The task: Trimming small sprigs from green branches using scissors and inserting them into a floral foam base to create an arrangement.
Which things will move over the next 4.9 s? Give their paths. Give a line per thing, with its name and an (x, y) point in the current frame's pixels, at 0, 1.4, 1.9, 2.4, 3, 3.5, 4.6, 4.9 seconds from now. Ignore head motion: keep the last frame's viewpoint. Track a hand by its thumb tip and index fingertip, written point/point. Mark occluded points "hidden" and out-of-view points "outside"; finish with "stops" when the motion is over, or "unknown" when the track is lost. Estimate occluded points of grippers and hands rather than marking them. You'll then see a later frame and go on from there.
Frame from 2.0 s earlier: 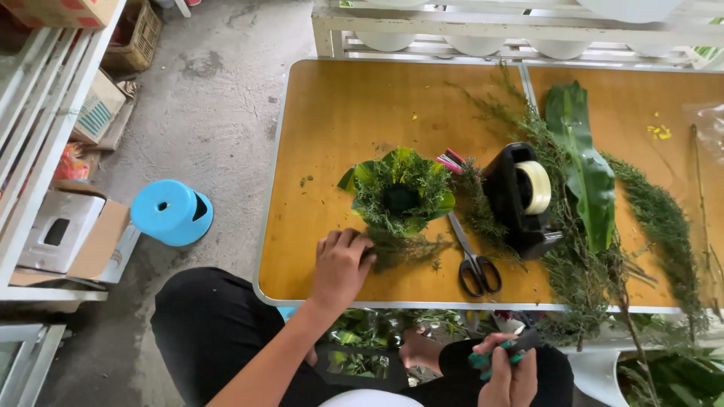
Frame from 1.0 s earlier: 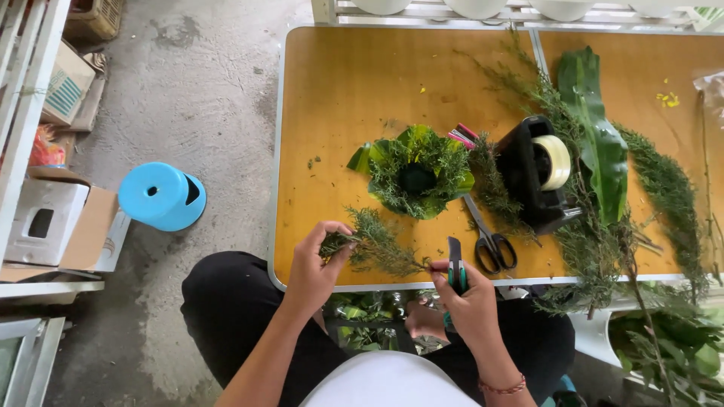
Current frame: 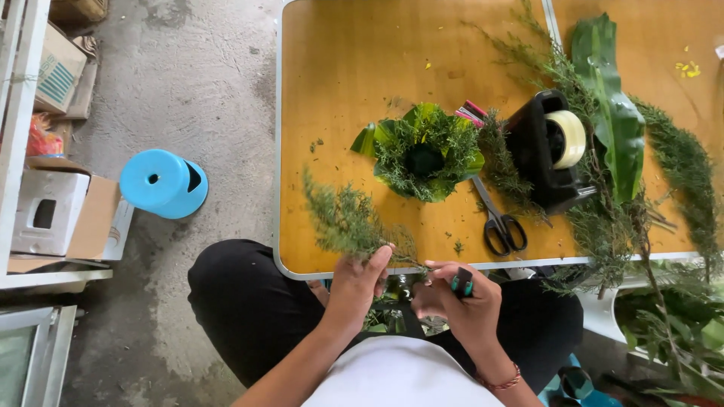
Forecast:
teal utility knife: (462, 285) hidden (505, 319) (479, 322) (479, 313) (465, 329) hidden hidden
bushy green conifer sprig: (353, 226) (381, 298) (358, 290) (379, 273) (388, 267) (390, 264) (419, 320) (455, 355)
left hand: (388, 250)/(381, 275) (436, 310)/(442, 304) (413, 302)/(420, 302) (412, 291)/(404, 299) (418, 282)/(401, 263) (423, 275)/(414, 267) (437, 301)/(436, 295) (446, 326)/(461, 310)
right hand: (436, 277)/(434, 280) (465, 323)/(470, 332) (491, 316)/(480, 320) (462, 306)/(453, 306) (467, 295)/(458, 288) (465, 297)/(453, 258) (455, 307)/(444, 278) (450, 311)/(457, 270)

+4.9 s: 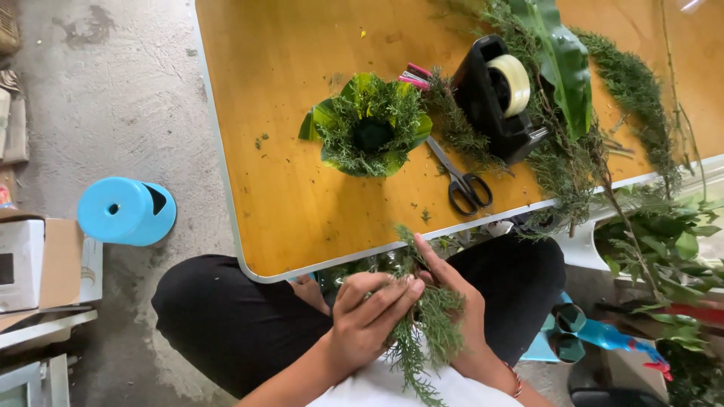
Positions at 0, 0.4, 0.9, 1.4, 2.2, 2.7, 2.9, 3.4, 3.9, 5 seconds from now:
teal utility knife: hidden hidden (475, 292) (430, 274) (426, 290) (430, 301) (441, 284) (465, 248) (485, 218) (385, 152)
bushy green conifer sprig: (424, 328) (354, 230) (299, 189) stops
small green conifer sprig: hidden (436, 237) (402, 229) (400, 232) (377, 245) (388, 251) (383, 262) (386, 249) (363, 245) hidden
left hand: (407, 302)/(419, 282) (361, 247)/(344, 243) (415, 284)/(406, 292) (388, 269)/(385, 276) (376, 283)/(372, 287) (371, 291)/(359, 299) (369, 287)/(364, 301) (371, 283)/(364, 299) (357, 278)/(352, 285) (375, 226)/(363, 209)
right hand: (419, 284)/(417, 242) (454, 264)/(463, 226) (400, 260)/(400, 234) (394, 259)/(413, 232) (412, 256)/(381, 238) (408, 262)/(385, 259) (405, 273)/(383, 238) (399, 259)/(386, 226) (411, 206)/(395, 179) (403, 182)/(408, 178)

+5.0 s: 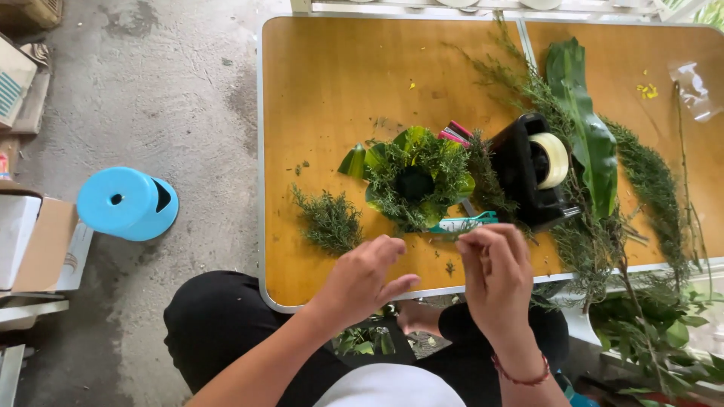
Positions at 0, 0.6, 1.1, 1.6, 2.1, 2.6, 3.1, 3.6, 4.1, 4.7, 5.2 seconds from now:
teal utility knife: (464, 223) (464, 223) (464, 223) (464, 223) (464, 223) (455, 225) (462, 232) (464, 231) (458, 235) (494, 273) (453, 259)
bushy green conifer sprig: (330, 220) (330, 220) (330, 220) (330, 220) (330, 220) (330, 220) (330, 220) (330, 220) (328, 211) (373, 263) (395, 258)
left hand: (418, 280)/(403, 258) (400, 277)/(393, 275) (403, 283)/(397, 279) (404, 286)/(397, 280) (405, 285)/(396, 282) (391, 255)/(403, 239) (384, 254)/(392, 250) (344, 223)/(350, 220) (346, 255)/(353, 259) (355, 234)/(359, 229) (369, 241)/(371, 234)
right hand: (456, 243)/(461, 240) (417, 184)/(424, 191) (413, 186)/(422, 192) (408, 187)/(415, 193) (452, 195)/(460, 189) (457, 246)/(452, 215) (447, 248)/(447, 232) (412, 296)/(408, 288) (456, 248)/(451, 229) (479, 289)/(468, 267) (448, 264)/(444, 243)

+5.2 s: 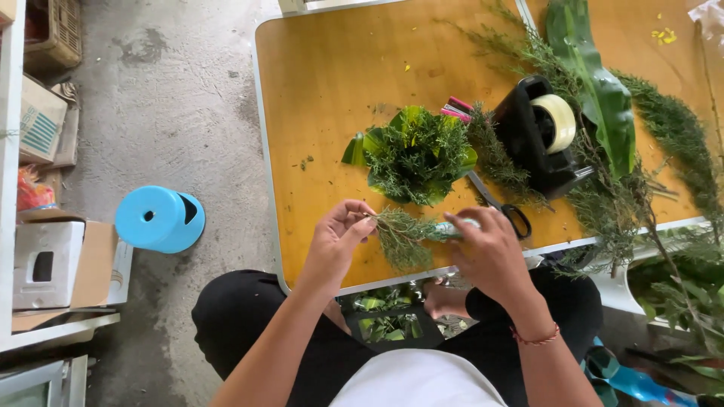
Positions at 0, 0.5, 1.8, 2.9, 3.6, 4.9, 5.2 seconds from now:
teal utility knife: (455, 230) (461, 206) stops
black-handled scissors: (500, 208) (540, 204) (465, 301) (438, 293) (434, 290) (516, 200) (515, 209)
bushy green conifer sprig: (402, 237) (411, 251) (406, 231) (421, 222) (431, 224) (411, 234) (409, 231)
left hand: (372, 222)/(373, 216) (386, 231)/(387, 232) (376, 226)/(376, 225) (387, 241)/(383, 242) (393, 239)/(393, 238) (372, 228)/(374, 235) (367, 228)/(372, 229)
right hand: (458, 239)/(452, 219) (509, 220)/(519, 221) (483, 335)/(440, 337) (433, 330)/(436, 348) (424, 324)/(432, 336) (510, 219)/(548, 217) (525, 234)/(551, 232)

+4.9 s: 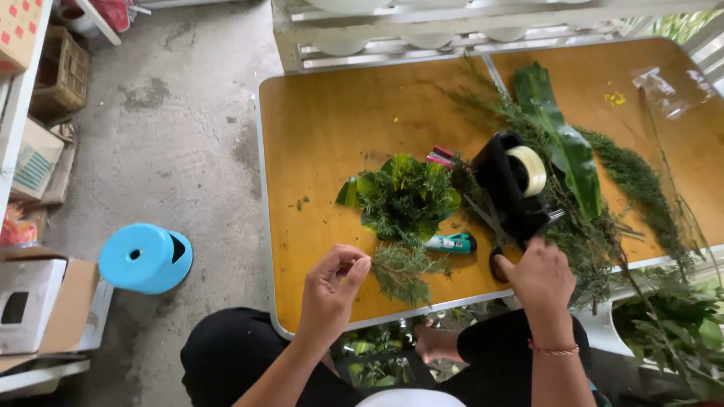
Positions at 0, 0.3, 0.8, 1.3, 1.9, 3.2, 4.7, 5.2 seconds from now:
teal utility knife: (446, 243) (446, 243) (446, 243) (446, 243) (446, 243) (446, 243) (441, 323) (435, 322)
black-handled scissors: (498, 237) (508, 246) (464, 346) (461, 337) (460, 333) (501, 246) (488, 236) (488, 236)
bushy green conifer sprig: (404, 270) (402, 267) (411, 263) (415, 278) (419, 275) (376, 283) (430, 260) (451, 273)
left hand: (368, 264)/(370, 271) (363, 264)/(367, 265) (377, 271)/(381, 267) (385, 279)/(389, 276) (387, 277)/(389, 275) (336, 257)/(340, 257) (393, 289)/(397, 284) (408, 295)/(408, 296)
right hand: (495, 258)/(529, 256) (510, 271)/(533, 270) (483, 372)/(462, 379) (467, 357)/(455, 367) (454, 359)/(458, 361) (496, 267)/(510, 266) (445, 300)/(409, 282) (440, 298)/(424, 326)

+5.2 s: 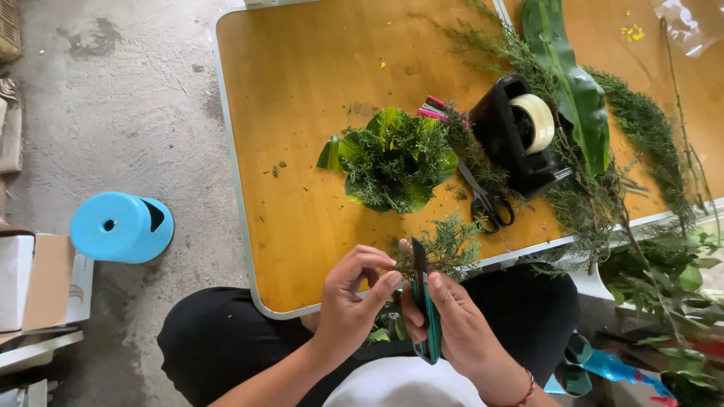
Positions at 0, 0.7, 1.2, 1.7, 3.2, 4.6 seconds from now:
teal utility knife: (425, 305) (428, 304) (424, 302) (420, 300) (435, 298) (483, 276)
bushy green conifer sprig: (443, 245) (448, 252) (450, 275) (444, 253) (436, 241) (377, 217)
left hand: (395, 272)/(396, 272) (394, 275)/(391, 278) (396, 281)/(396, 276) (385, 266)/(385, 265) (384, 265)/(380, 276) (339, 243)/(342, 251)
right hand: (431, 272)/(413, 302) (426, 283)/(414, 241) (414, 282)/(414, 243) (431, 277)/(402, 236) (417, 268)/(425, 280) (496, 227)/(485, 221)

